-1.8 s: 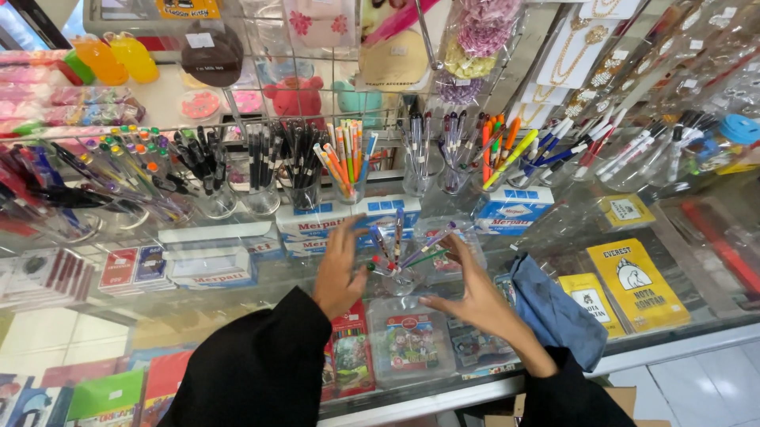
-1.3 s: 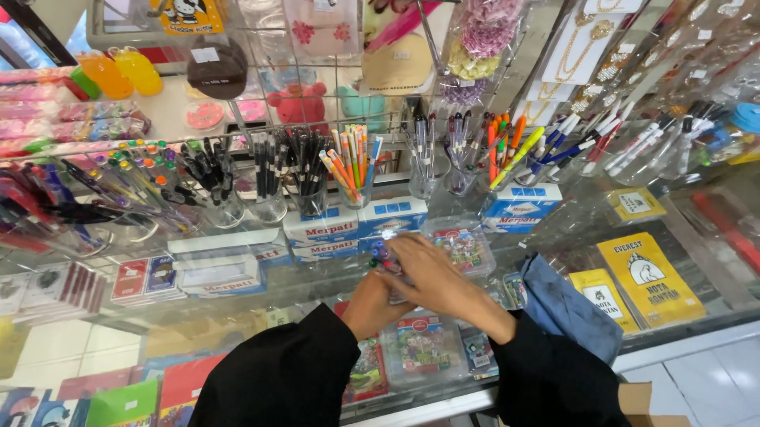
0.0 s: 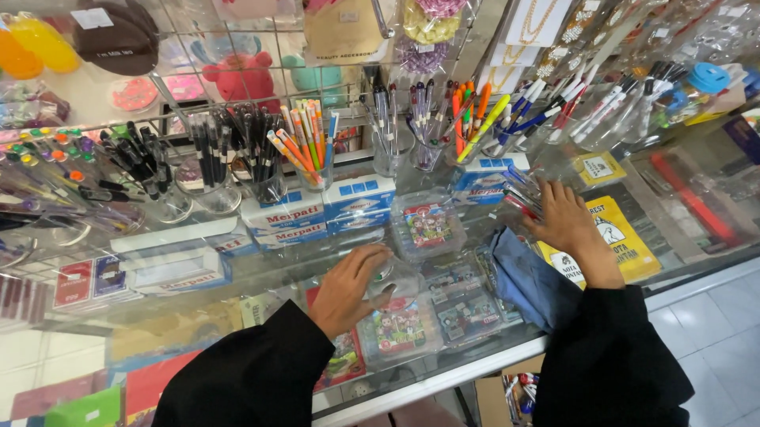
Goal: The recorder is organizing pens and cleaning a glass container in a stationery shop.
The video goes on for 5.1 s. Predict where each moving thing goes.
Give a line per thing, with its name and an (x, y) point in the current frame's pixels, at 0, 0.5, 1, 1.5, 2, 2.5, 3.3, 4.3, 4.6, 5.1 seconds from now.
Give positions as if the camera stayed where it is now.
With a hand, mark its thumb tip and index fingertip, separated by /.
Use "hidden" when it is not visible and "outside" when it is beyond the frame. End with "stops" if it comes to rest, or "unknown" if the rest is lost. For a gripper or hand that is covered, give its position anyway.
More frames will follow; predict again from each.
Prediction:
clear glass cup: (378, 270) (384, 280) (380, 279) (377, 268) (376, 268) (375, 268) (376, 266) (367, 271) (341, 252) (329, 243)
blue cleaning cloth: (530, 279) (530, 279) (530, 279) (530, 279) (530, 279) (530, 279) (520, 264) (483, 276) (463, 234) (420, 313)
left hand: (390, 290)/(387, 253) (390, 297)/(387, 257) (374, 297)/(380, 255) (379, 293)/(367, 242) (379, 294)/(362, 240) (377, 296)/(363, 241) (379, 294)/(363, 241) (378, 269)/(359, 240) (361, 255)/(321, 221) (360, 248)/(304, 217)
right hand: (525, 217)/(543, 180) (421, 306)/(405, 287) (410, 311)/(393, 294) (552, 246)/(556, 238) (566, 238)/(569, 228) (575, 245)/(576, 228) (509, 295)/(523, 269) (487, 285)/(503, 260) (472, 258)/(477, 231) (446, 316)/(436, 293)

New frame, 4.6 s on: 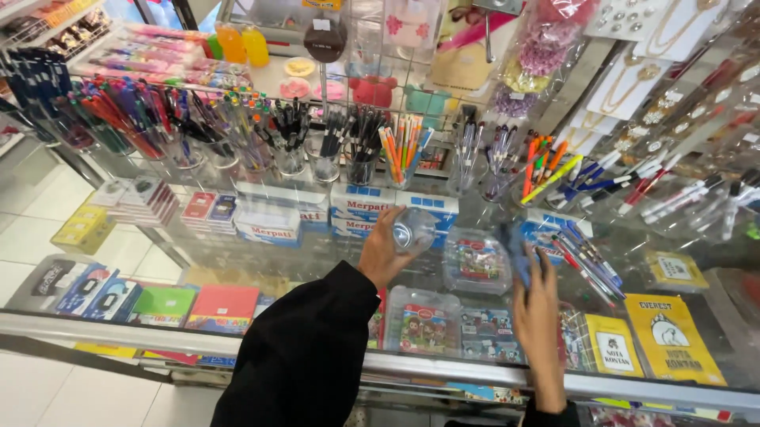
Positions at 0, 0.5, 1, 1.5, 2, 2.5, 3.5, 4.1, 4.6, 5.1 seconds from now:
clear glass cup: (412, 231) (405, 222) (407, 218) (404, 213) (405, 211) (409, 216) (537, 395) (551, 408) (525, 340) (520, 317)
blue cleaning cloth: (520, 251) (462, 312) (446, 180) (453, 192) (478, 343) (489, 347) (539, 371) (575, 388) (516, 325) (520, 345)
left hand: (425, 244)/(403, 205) (426, 239)/(391, 198) (426, 233)/(386, 193) (425, 234)/(390, 190) (422, 230)/(386, 188) (423, 238)/(391, 192) outside/(547, 356) (547, 402)/(584, 387) (517, 375)/(508, 293) (540, 363)/(548, 304)
right hand: (524, 276)/(535, 255) (485, 322)/(482, 301) (439, 185)/(453, 168) (432, 195)/(437, 169) (459, 358)/(448, 330) (472, 366)/(470, 328) unknown

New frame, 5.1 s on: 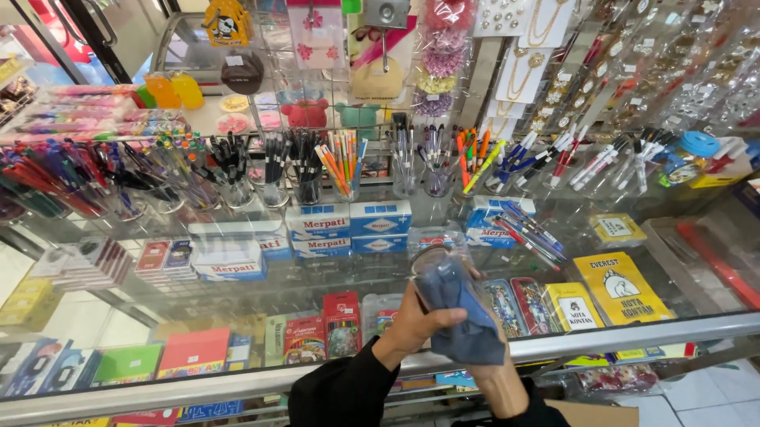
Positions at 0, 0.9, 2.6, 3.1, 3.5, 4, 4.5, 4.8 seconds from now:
clear glass cup: (444, 282) (426, 292) hidden hidden hidden (331, 313) (398, 288) (397, 271)
blue cleaning cloth: (461, 318) (453, 332) (541, 318) (360, 302) (452, 273) (541, 304) (535, 310) (535, 310)
left hand: (462, 315)/(468, 269) (444, 333)/(455, 284) unknown
right hand: (450, 310)/(446, 283) (487, 331)/(462, 296) (514, 335)/(521, 311) (350, 342)/(340, 308) (444, 296)/(441, 264) (522, 313)/(537, 291) (425, 293)/(409, 260) (425, 255)/(426, 250)

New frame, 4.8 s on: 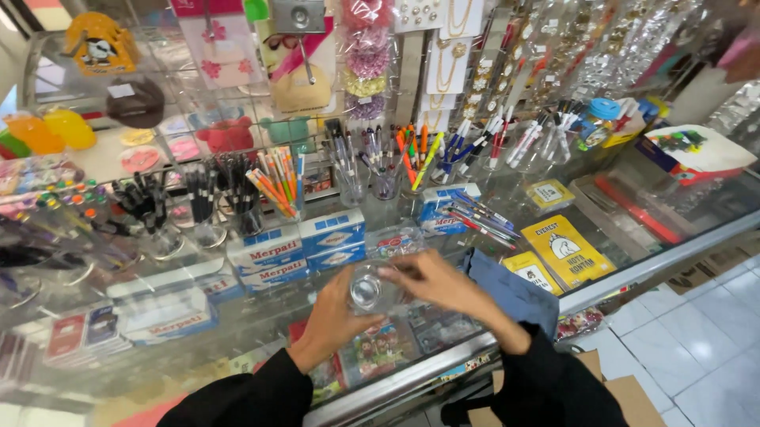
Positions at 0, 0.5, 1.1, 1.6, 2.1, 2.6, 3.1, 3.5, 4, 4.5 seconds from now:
clear glass cup: (369, 289) (376, 263) (392, 258) (400, 259) (397, 260) (396, 268) (398, 263) (399, 250) (395, 247) (392, 241)
bunch of assorted colored pens: (482, 221) (467, 201) (468, 193) (472, 164) (406, 213) (399, 243) (399, 240) (402, 226) (394, 224) (394, 219)
green pen: hidden hidden hidden hidden hidden hidden hidden (425, 190) (468, 186) (411, 226)
left hand: (386, 314)/(370, 266) (390, 283)/(387, 247) (406, 279)/(387, 245) (418, 280)/(392, 241) (414, 277)/(392, 241) (413, 283)/(390, 246) (412, 282)/(386, 243) (409, 239)/(400, 227) (404, 236)/(396, 224) (375, 220)/(379, 202)
right hand: (394, 266)/(392, 259) (468, 222)/(483, 184) (477, 202)/(476, 192) (455, 161)/(453, 164) (390, 203)/(392, 211) (433, 199)/(434, 189) (457, 226)/(455, 222) (453, 194)/(447, 191) (464, 215)/(466, 208) (450, 230)/(444, 213)

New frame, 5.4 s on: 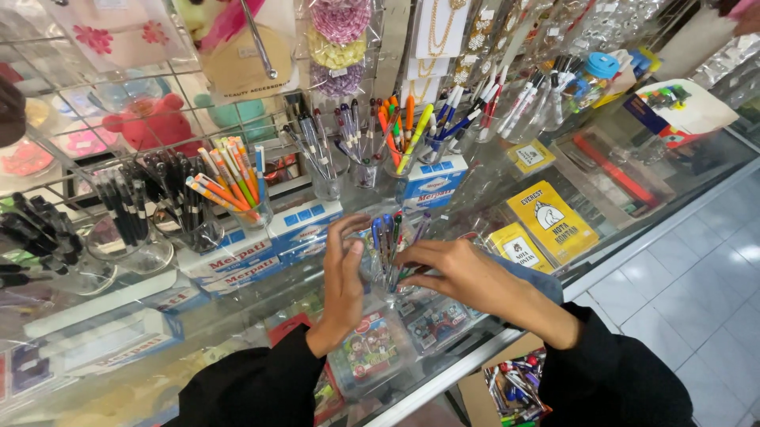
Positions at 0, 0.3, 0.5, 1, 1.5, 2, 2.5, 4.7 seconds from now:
clear glass cup: (382, 275) (384, 274) (388, 282) (313, 227) (298, 208) (297, 202) (292, 197) (265, 176)
bunch of assorted colored pens: (388, 243) (383, 242) (388, 246) (308, 188) (292, 169) (288, 167) (283, 163) (255, 142)
green pen: (407, 272) (397, 260) (402, 256) (323, 196) (307, 177) (302, 171) (299, 167) hidden
left hand: (356, 242)/(363, 217) (363, 258)/(359, 231) (367, 262)/(359, 240) (290, 221)/(285, 210) (296, 217)/(277, 205) (300, 217)/(276, 201) (305, 217)/(279, 193) (428, 339)/(423, 324)
right hand: (409, 285)/(405, 268) (418, 292)/(428, 268) (392, 309)/(405, 266) (320, 240)/(331, 198) (305, 215)/(319, 186) (303, 210)/(319, 183) (300, 206)/(310, 179) (560, 396)/(559, 388)

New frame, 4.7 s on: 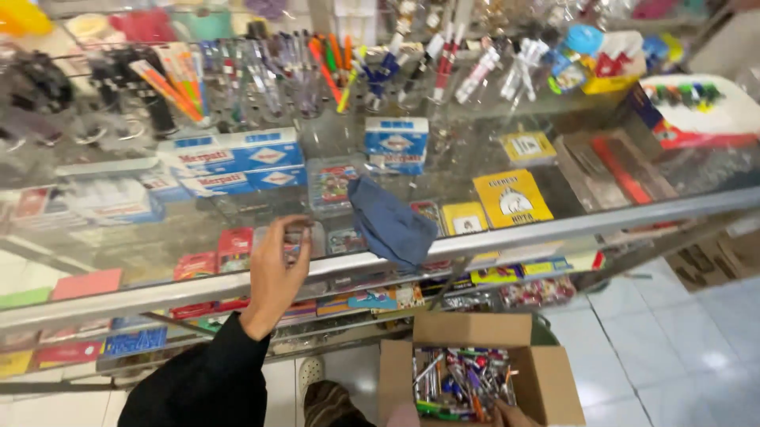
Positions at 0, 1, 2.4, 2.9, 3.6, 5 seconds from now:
blue cleaning cloth: (389, 222) (389, 222) (389, 222) (389, 222) (391, 195) (317, 116)
clear glass cup: (268, 107) (282, 79) (294, 205) (290, 197) (289, 198) (294, 209)
bunch of dark-capped clear pens: (260, 71) (272, 45) (287, 128) (445, 151) (428, 160) (428, 160)
left hand: (306, 234)/(303, 218) (256, 104)/(262, 87) (298, 229)/(309, 190) (290, 220)/(306, 186) (288, 221)/(306, 187) (287, 233)/(312, 198)
right hand: (499, 393)/(500, 385) (289, 106)/(283, 78) (276, 149)/(282, 156) (439, 157)/(456, 140) (360, 224)/(381, 176) (310, 124)/(306, 93)

